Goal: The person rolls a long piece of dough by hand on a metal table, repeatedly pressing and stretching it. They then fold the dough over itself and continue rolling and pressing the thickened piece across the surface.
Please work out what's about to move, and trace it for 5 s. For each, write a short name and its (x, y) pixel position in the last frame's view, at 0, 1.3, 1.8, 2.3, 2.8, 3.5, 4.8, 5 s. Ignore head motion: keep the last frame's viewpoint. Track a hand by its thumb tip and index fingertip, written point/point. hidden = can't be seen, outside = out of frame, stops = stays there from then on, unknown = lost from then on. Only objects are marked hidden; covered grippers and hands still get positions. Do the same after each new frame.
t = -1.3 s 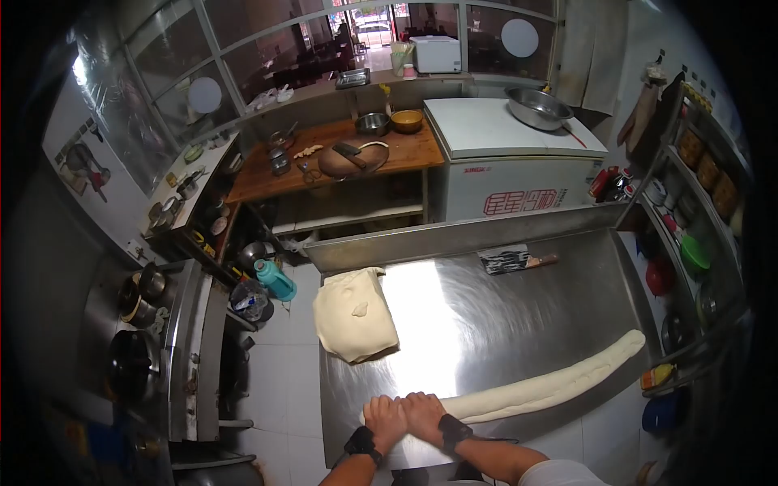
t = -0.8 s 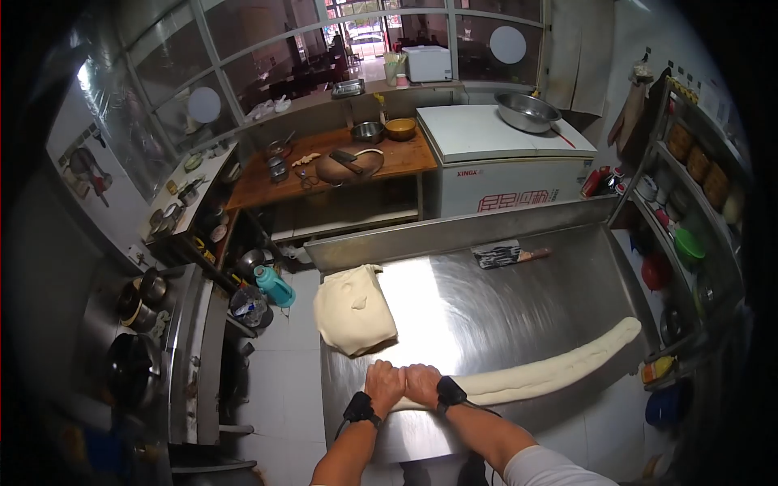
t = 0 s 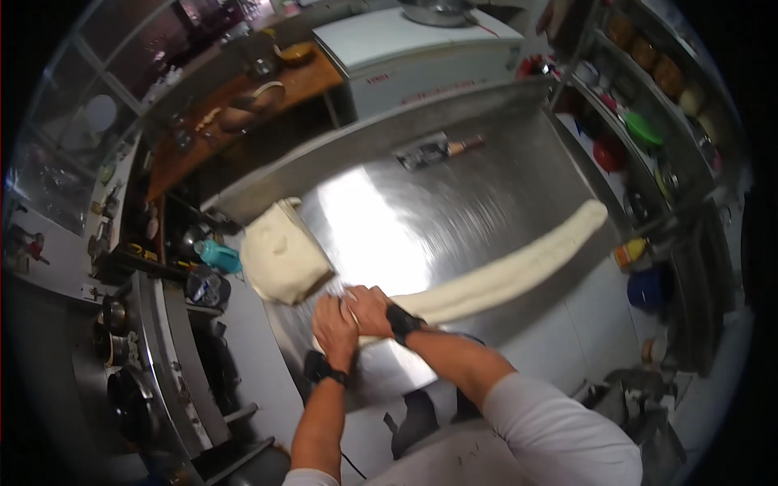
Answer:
long roll of pale dough: (468, 293) (486, 293) (489, 281) (490, 277) (501, 293) (516, 286) (495, 260) (497, 263)
left hand: (344, 304)/(338, 298) (419, 345)/(402, 337) (399, 316)/(392, 312) (408, 300)/(400, 297) (460, 326)/(455, 324) (479, 309)/(473, 309) (462, 256)/(461, 263) (465, 258)/(461, 269)
right hand: (345, 318)/(343, 299) (420, 354)/(413, 347) (404, 320)/(405, 306) (412, 307)/(408, 298) (457, 334)/(453, 328) (482, 325)/(479, 320) (471, 264)/(469, 259) (468, 258)/(471, 247)

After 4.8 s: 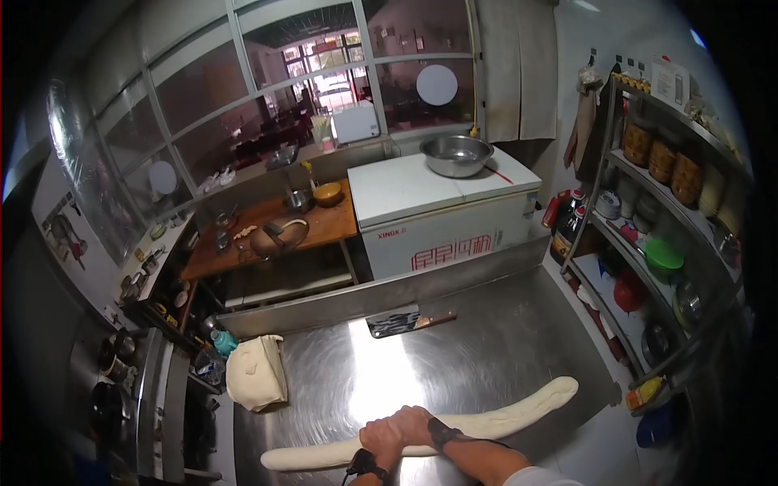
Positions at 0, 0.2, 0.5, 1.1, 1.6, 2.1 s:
long roll of pale dough: (424, 435) (429, 437) (437, 467) (433, 435) (439, 446) (443, 446)
left hand: (393, 425)/(392, 431) (395, 427)/(391, 435) (428, 461)/(423, 465) (416, 420)/(411, 427) (441, 430)/(437, 436) (451, 435)/(447, 440)
right hand: (395, 435)/(397, 429) (399, 428)/(406, 419) (422, 480)/(428, 477) (419, 430)/(423, 420) (447, 448)/(450, 444) (456, 451)/(459, 446)

